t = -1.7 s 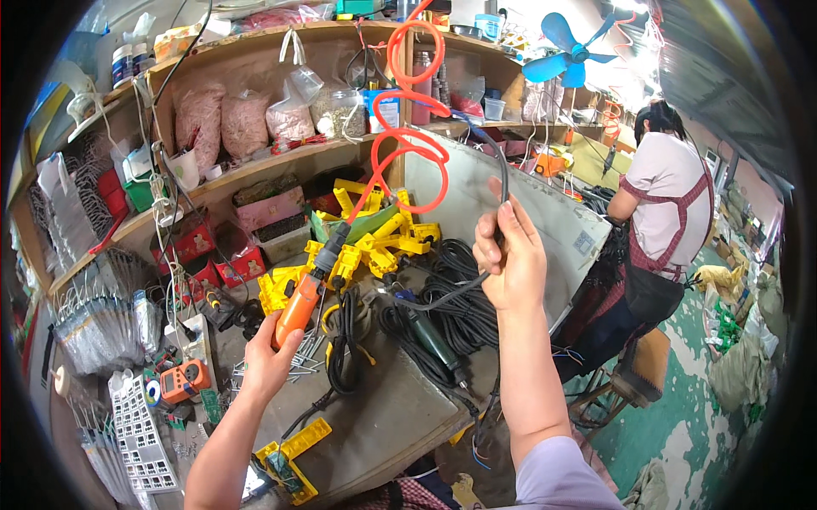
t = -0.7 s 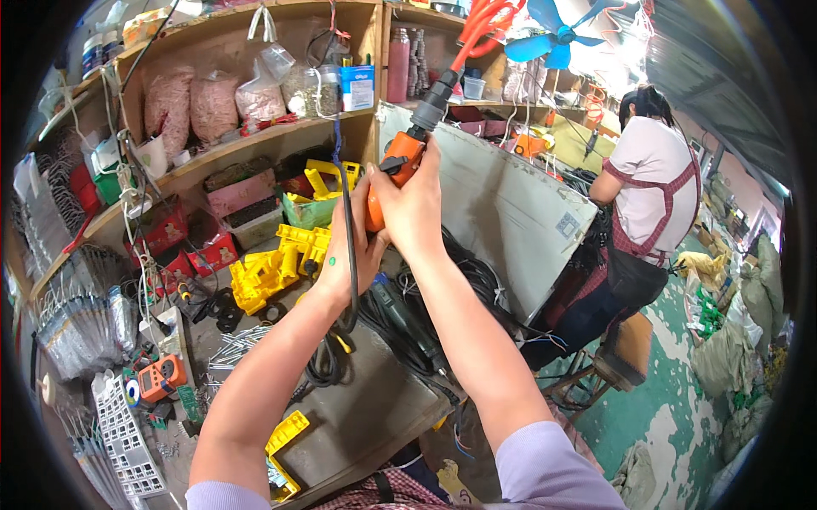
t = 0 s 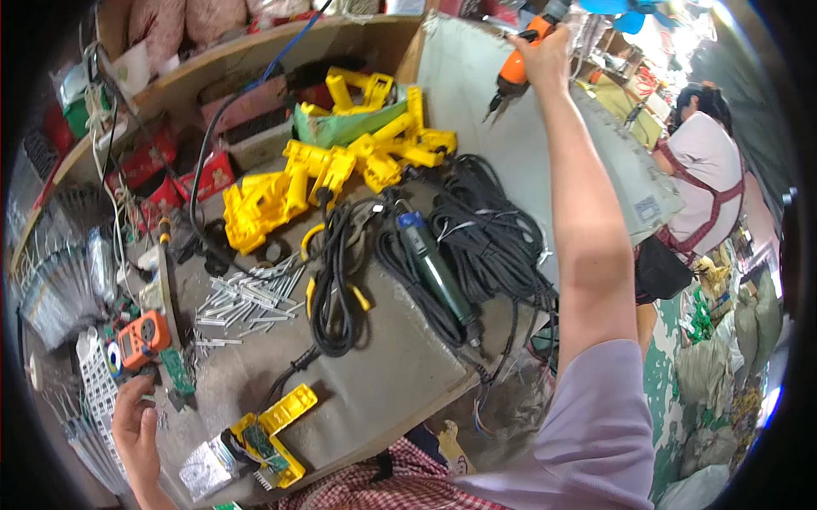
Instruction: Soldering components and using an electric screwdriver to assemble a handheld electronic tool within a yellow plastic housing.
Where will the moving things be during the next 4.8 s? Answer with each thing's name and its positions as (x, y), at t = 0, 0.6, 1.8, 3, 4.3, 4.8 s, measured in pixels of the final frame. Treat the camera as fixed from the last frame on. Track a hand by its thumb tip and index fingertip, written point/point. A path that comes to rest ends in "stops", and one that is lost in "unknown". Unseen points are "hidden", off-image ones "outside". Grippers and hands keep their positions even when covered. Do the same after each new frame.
orange pneumatic screwdriver: (523, 57) (497, 87) stops
dark green electric screwdriver: (437, 272) (437, 272) (488, 330) (253, 471) (262, 478) (267, 481)
left hand: (159, 413)/(149, 385) (196, 452)/(190, 431) (162, 427)/(166, 427) (276, 483)/(248, 451) (275, 482)/(245, 451) (269, 482)/(232, 443)
right hand: (506, 35)/(553, 24) (445, 229)/(450, 202) (532, 278)/(545, 240) (297, 450)/(267, 367) (329, 491)/(275, 382) outside/(277, 409)

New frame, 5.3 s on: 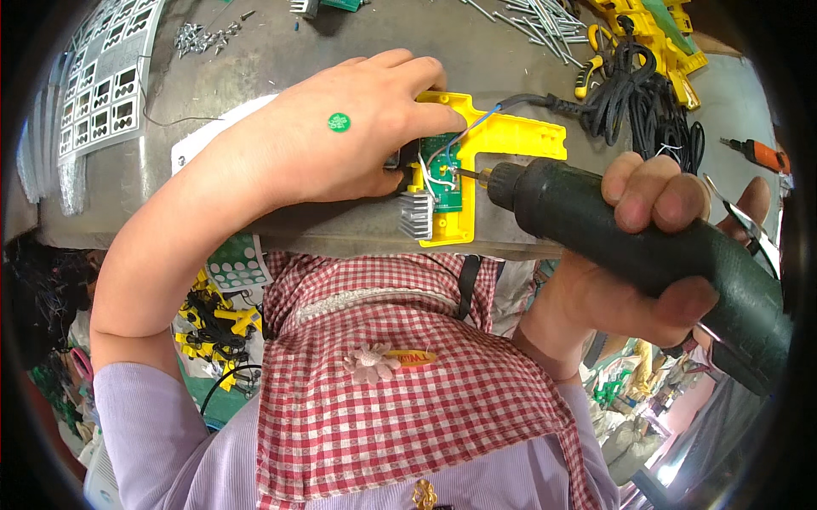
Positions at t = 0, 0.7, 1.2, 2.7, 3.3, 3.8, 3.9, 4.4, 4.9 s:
dark green electric screwdriver: (632, 242) (646, 223) (665, 171) (686, 174) stops
yellow welding tool with wrapped heating plate: (434, 172) (436, 176) (427, 170) (379, 141) (375, 135) (375, 135) (375, 135) (370, 136) (367, 140)
bundled black power cord: (615, 92) (615, 92) (615, 92) (570, 46) (525, 4) (503, 41) (506, 57) outside outside
left hand: (385, 154)/(452, 121) (394, 157)/(449, 130) (385, 160)/(435, 125) (282, 130)/(294, 93) (351, 41)/(328, 8) (72, 179)/(83, 149) (83, 178)/(96, 146) (335, 196)/(330, 95) (337, 199)/(317, 95)
right hand: (691, 378)/(750, 181) (679, 285)/(691, 71) (715, 172)/(690, 128) outside outside outside outside (485, 148)/(454, 126) outside

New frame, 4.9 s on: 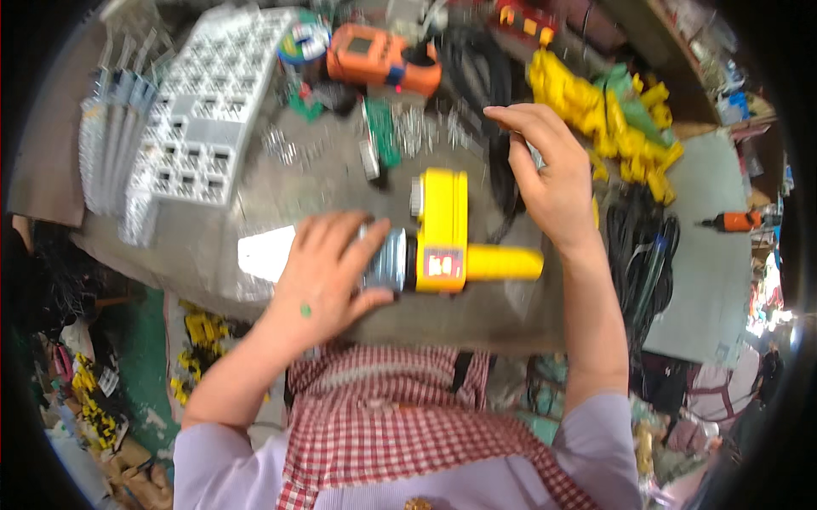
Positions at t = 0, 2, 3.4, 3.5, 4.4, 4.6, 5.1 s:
yellow welding tool with wrapped heating plate: (411, 260) (415, 263) (426, 256) (427, 256) (434, 281) stops
bundled black power cord: (483, 89) (632, 227) (582, 241) stops
left hand: (383, 298)/(383, 224) (337, 278)/(347, 252) (434, 305)/(415, 163) (432, 305)/(419, 165) (419, 337)/(473, 224) (425, 330)/(471, 224) (443, 309)/(474, 233)
right hand: (518, 143)/(497, 117) (734, 172)/(739, 166) (437, 248)/(442, 238) (436, 245)/(442, 234) (440, 283)/(443, 259) (438, 284)/(445, 267) (450, 287)/(447, 274)

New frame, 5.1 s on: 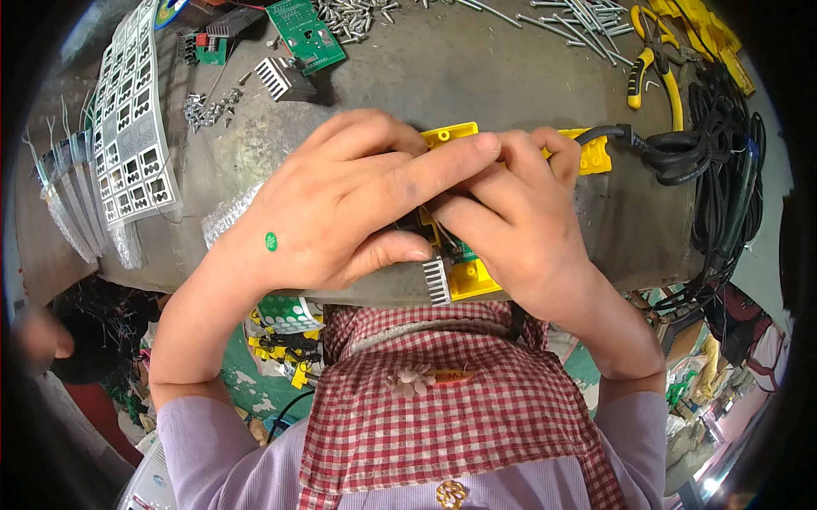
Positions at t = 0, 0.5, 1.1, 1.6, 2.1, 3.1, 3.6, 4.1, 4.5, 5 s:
yellow welding tool with wrapped heating plate: (434, 223) (502, 186) (536, 165) (378, 198) (383, 197) (396, 185) (399, 183) (408, 180) (399, 182) (401, 187)
bundled black power cord: (679, 153) (720, 148) (725, 146) (682, 168) stops
yellow plastic housing cover: hidden hidden hidden hidden hidden hidden (643, 69) (722, 205) (644, 215) (475, 206)
left hand: (435, 282)/(471, 141) (500, 228)/(524, 152) (506, 175)/(551, 153) (485, 251)/(497, 196) (496, 252)/(513, 188) (510, 252)/(516, 185) (517, 252)/(519, 193) (526, 253)/(530, 199) (502, 258)/(503, 204) (441, 305)/(424, 256)
right hand: (461, 226)/(451, 209) (615, 162)/(618, 125) (609, 170)/(611, 156) (643, 73)/(640, 60) outside unknown

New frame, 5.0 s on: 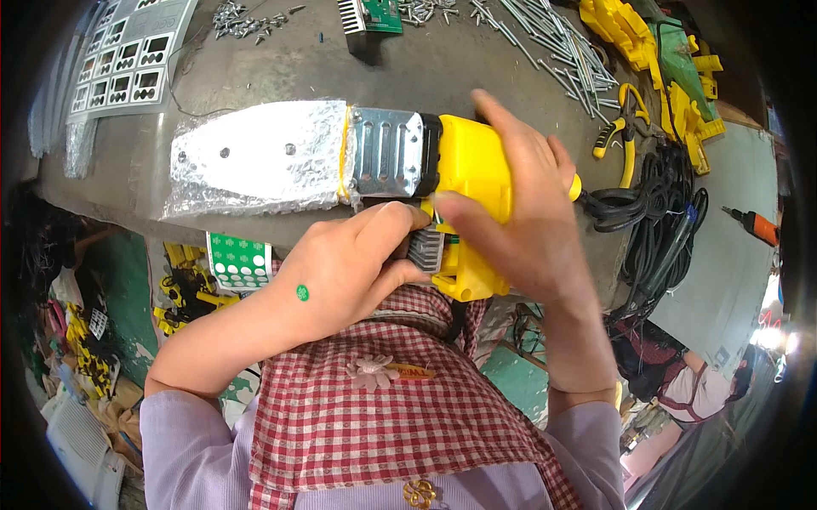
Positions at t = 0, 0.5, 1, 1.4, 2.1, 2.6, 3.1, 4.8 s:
yellow welding tool with wrapped heating plate: (415, 156) (430, 156) (360, 144) (387, 147) (410, 165) stops
yellow plastic housing cover: (475, 191) (480, 160) (464, 215) (452, 254) (452, 194) stops
left hand: (414, 280)/(414, 226) (486, 336)/(501, 242) (610, 276)/(713, 157) (511, 206)/(507, 160) (454, 26)/(468, 11) (454, 85)/(462, 79) (438, 234)/(459, 223) (457, 30)/(464, 24)
right hand: (461, 199)/(486, 119) (463, 171)/(499, 109) (492, 211)/(510, 185) (518, 55)/(512, 42) (489, 21)/(488, 14) (510, 58)/(509, 44) (493, 292)/(495, 274) (505, 35)/(501, 23)

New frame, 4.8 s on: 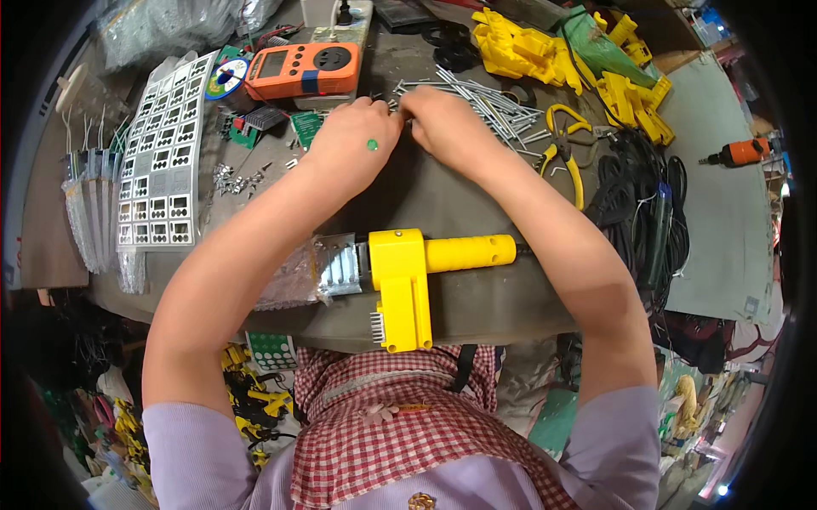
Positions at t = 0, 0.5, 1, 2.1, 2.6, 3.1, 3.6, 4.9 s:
dark green electric screwdriver: (660, 236) (660, 236) (660, 236) (660, 236) (660, 236) (660, 236) (658, 226) (626, 263)
yellow welding tool with wrapped heating plate: (365, 264) (385, 266) (386, 274) (364, 254) (364, 254) (376, 288) (396, 266) (374, 261)
yellow plastic housing cover: (403, 274) (400, 283) (400, 289) (396, 268) (396, 268) (388, 298) (427, 250) (420, 348)
long silver screw: hidden hidden hidden (447, 124) (437, 207) hidden hidden hidden
long silver screw: hidden hidden hidden (458, 126) (464, 287) hidden hidden hidden
left hand: (382, 139)/(385, 131) (490, 225)/(499, 212) (479, 227)/(493, 217) (453, 124)/(450, 121) (442, 196)/(450, 190) (439, 219)/(451, 209) (436, 257)/(461, 216) (485, 282)/(489, 253)
right hand: (422, 122)/(416, 114) (504, 257)/(508, 235) (501, 255)/(506, 231) (472, 144)/(477, 130) (482, 294)/(488, 285) (442, 280)/(437, 257) (656, 239)/(672, 235) (595, 294)/(625, 192)

